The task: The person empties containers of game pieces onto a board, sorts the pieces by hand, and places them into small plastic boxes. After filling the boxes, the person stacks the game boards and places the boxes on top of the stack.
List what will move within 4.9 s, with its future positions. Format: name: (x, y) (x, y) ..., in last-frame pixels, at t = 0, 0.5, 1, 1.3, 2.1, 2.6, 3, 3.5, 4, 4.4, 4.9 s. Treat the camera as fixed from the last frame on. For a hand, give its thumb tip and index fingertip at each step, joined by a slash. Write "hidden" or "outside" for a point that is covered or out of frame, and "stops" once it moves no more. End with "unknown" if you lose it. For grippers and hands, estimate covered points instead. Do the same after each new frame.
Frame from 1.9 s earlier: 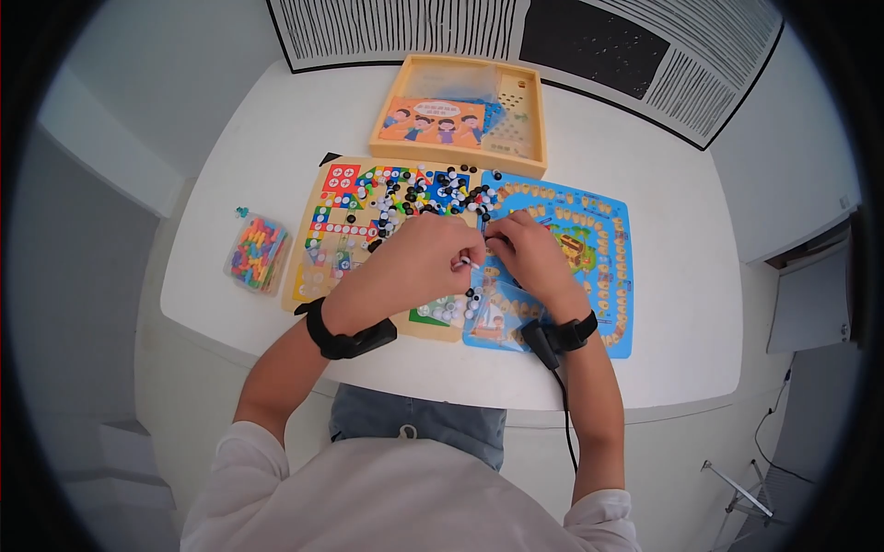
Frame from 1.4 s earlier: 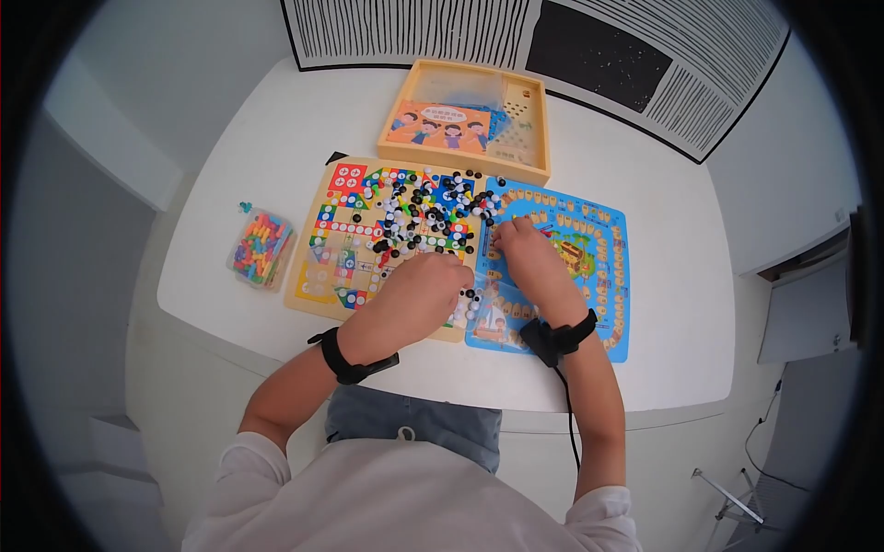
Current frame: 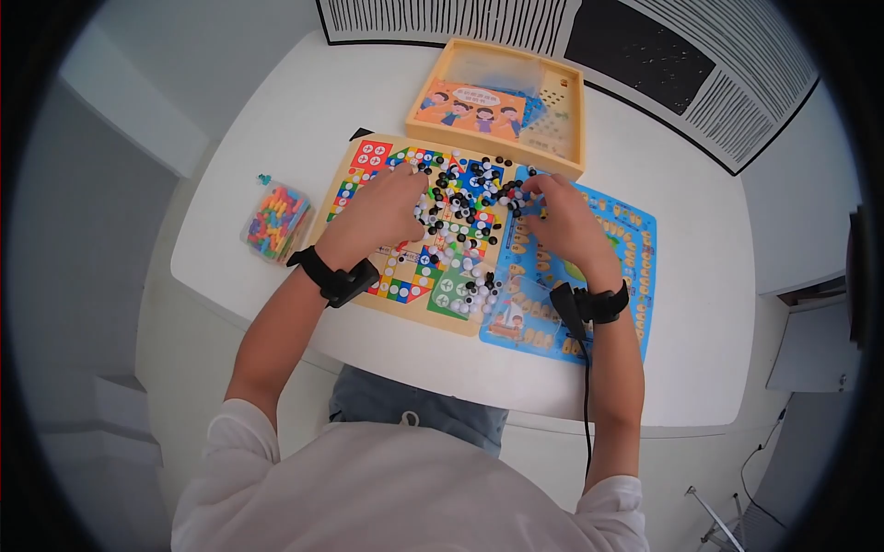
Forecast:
yellow game pawn: hidden hidden hidden hidden hidden hidden hidden hidden (497, 222) (495, 223) (479, 229)
handful of black and white stones: hidden hidden hidden hidden hidden hidden (450, 227) (447, 222) (464, 273) hidden hidden
left hand: (410, 226)/(418, 191) (414, 227)/(426, 209) (419, 223)/(426, 217) (425, 219)/(431, 214) (452, 271)/(464, 258) (433, 233)/(441, 201) (439, 241)/(449, 221) (438, 229)/(446, 221) (461, 281)/(472, 272) (481, 256)/(478, 236) (467, 231)/(466, 220)
right hand: (534, 213)/(529, 187) (515, 216)/(510, 200) (524, 220)/(519, 215) (533, 214)/(529, 208) (496, 260)/(494, 248) (497, 243)/(495, 227) (488, 251)/(485, 237) (508, 240)/(505, 230) (510, 232)/(491, 219) (504, 231)/(494, 218) (487, 239)/(486, 226)

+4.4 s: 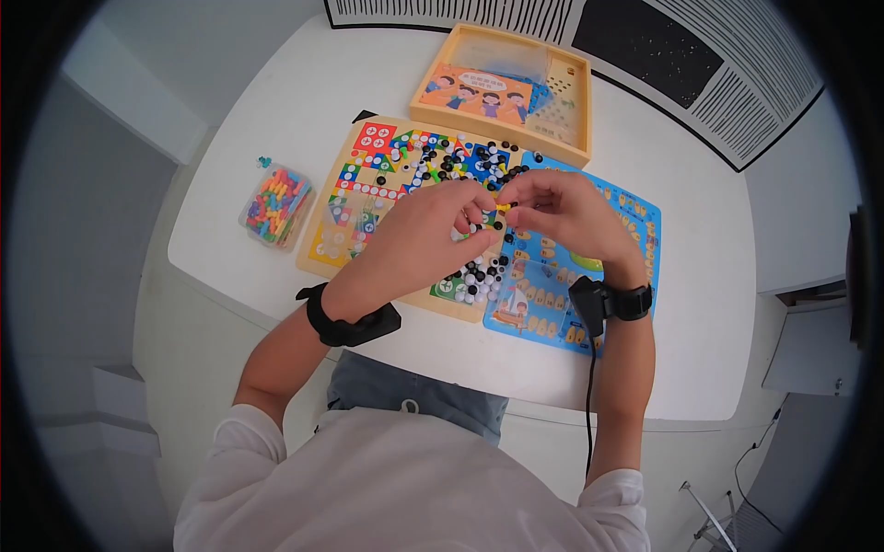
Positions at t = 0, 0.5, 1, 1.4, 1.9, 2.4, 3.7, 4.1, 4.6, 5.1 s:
left hand: (488, 241)/(485, 220) (474, 215)/(474, 203) (414, 180)/(410, 173) (356, 166)/(352, 164) (393, 195)/(398, 169) (396, 195)/(409, 174) (394, 197)/(407, 179) stops
right hand: (512, 215)/(501, 203) (495, 222)/(494, 209) (491, 243)/(493, 230) (473, 272)/(470, 260) (547, 182)/(543, 163) (524, 186)/(519, 172) (556, 208)/(556, 195) (595, 181)/(588, 178) (602, 182)/(597, 179) (599, 208)/(603, 192)

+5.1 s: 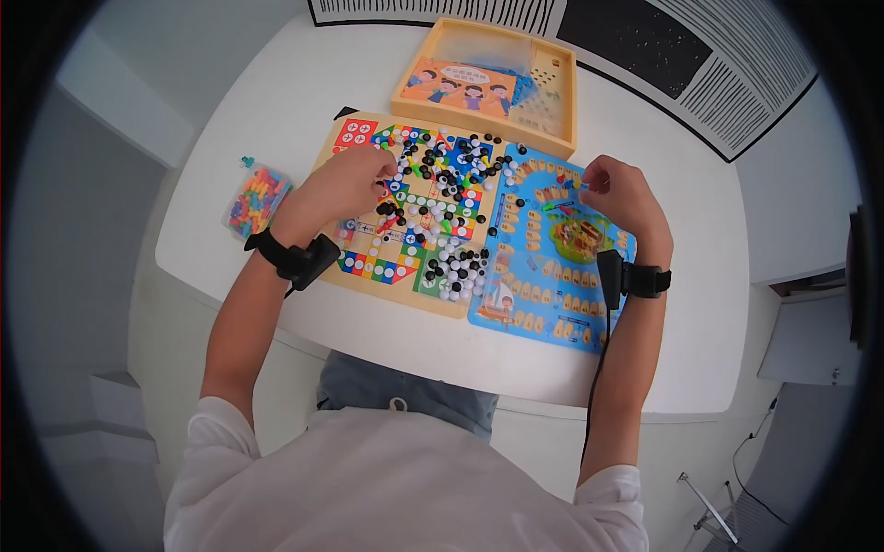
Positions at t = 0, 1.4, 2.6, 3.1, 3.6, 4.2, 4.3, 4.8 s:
left hand: (372, 188)/(384, 174) (368, 205)/(384, 182) (357, 166)/(358, 158) (341, 150)/(350, 135) (345, 169)/(354, 153) (375, 157)/(380, 140) (376, 155)/(380, 139) (375, 148)/(388, 131)
right hand: (586, 199)/(589, 183) (526, 216)/(525, 196) (535, 221)/(535, 201) (534, 216)/(534, 197) stops

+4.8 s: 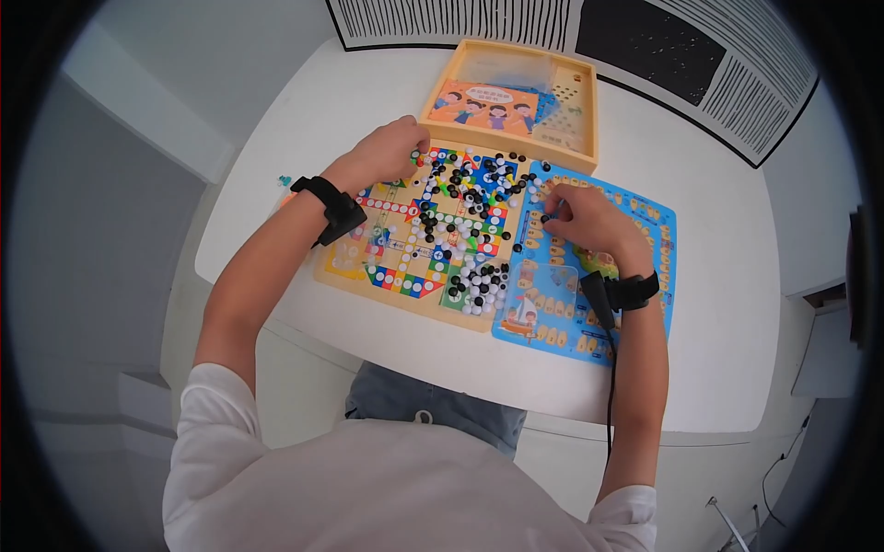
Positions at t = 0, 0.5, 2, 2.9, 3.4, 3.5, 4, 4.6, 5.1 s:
left hand: (405, 169)/(416, 152) (416, 160)/(424, 147) (406, 156)/(410, 145) (436, 194)/(442, 181) (397, 151)/(390, 145) (395, 155)/(388, 148) (415, 227)/(441, 187) (418, 232)/(431, 214) (419, 225)/(427, 217)

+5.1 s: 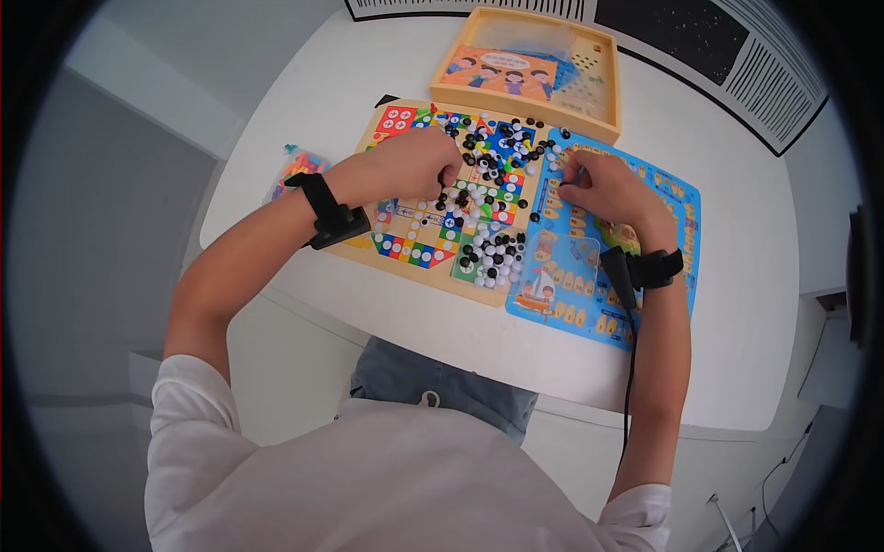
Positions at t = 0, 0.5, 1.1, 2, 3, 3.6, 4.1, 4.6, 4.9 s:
handful of black and white stones: (445, 178) (485, 233) hidden hidden hidden hidden hidden hidden hidden
handful of black and white stones: hidden hidden hidden hidden hidden (465, 207) (468, 211) (460, 195) (495, 236)
left hand: (430, 191)/(438, 183) (484, 249)/(492, 243) (425, 188)/(439, 165) (411, 154)/(415, 143) (429, 228)/(471, 193) (452, 220)/(474, 208) (456, 210)/(467, 211) (460, 206)/(470, 203) (493, 247)/(506, 240)

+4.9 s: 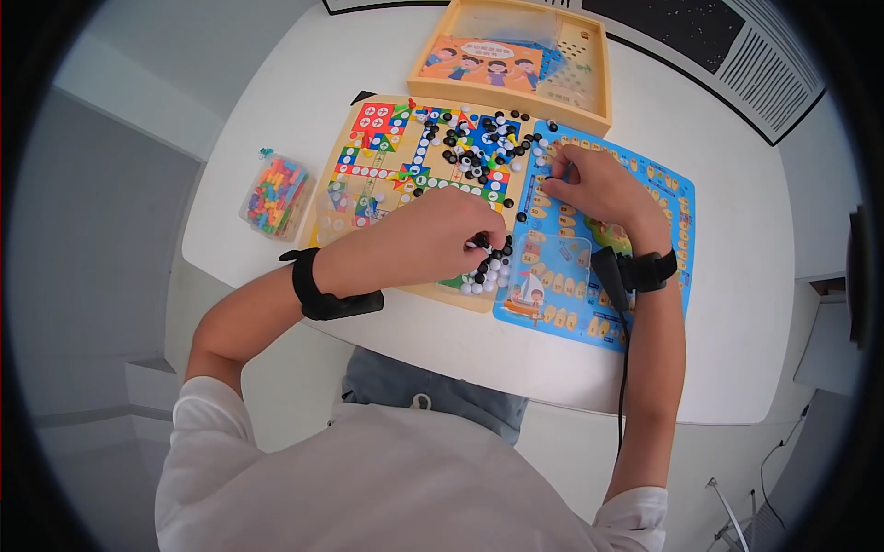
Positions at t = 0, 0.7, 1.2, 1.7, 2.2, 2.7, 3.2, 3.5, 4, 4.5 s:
left hand: (478, 254)/(491, 246) (388, 207)/(400, 176) (395, 186)/(404, 176) (393, 172)/(405, 147) (416, 228)/(441, 193) (419, 232)/(443, 205) (422, 232)/(432, 215) (423, 234)/(425, 223) stops
right hand: (549, 188)/(563, 179) (550, 187)/(565, 180) (552, 185)/(563, 179) (545, 170)/(538, 130) (541, 173)/(541, 157) (549, 175)/(552, 153) (559, 179)/(565, 169) (569, 181)/(573, 173) (501, 249)/(497, 238) (568, 174)/(566, 152)

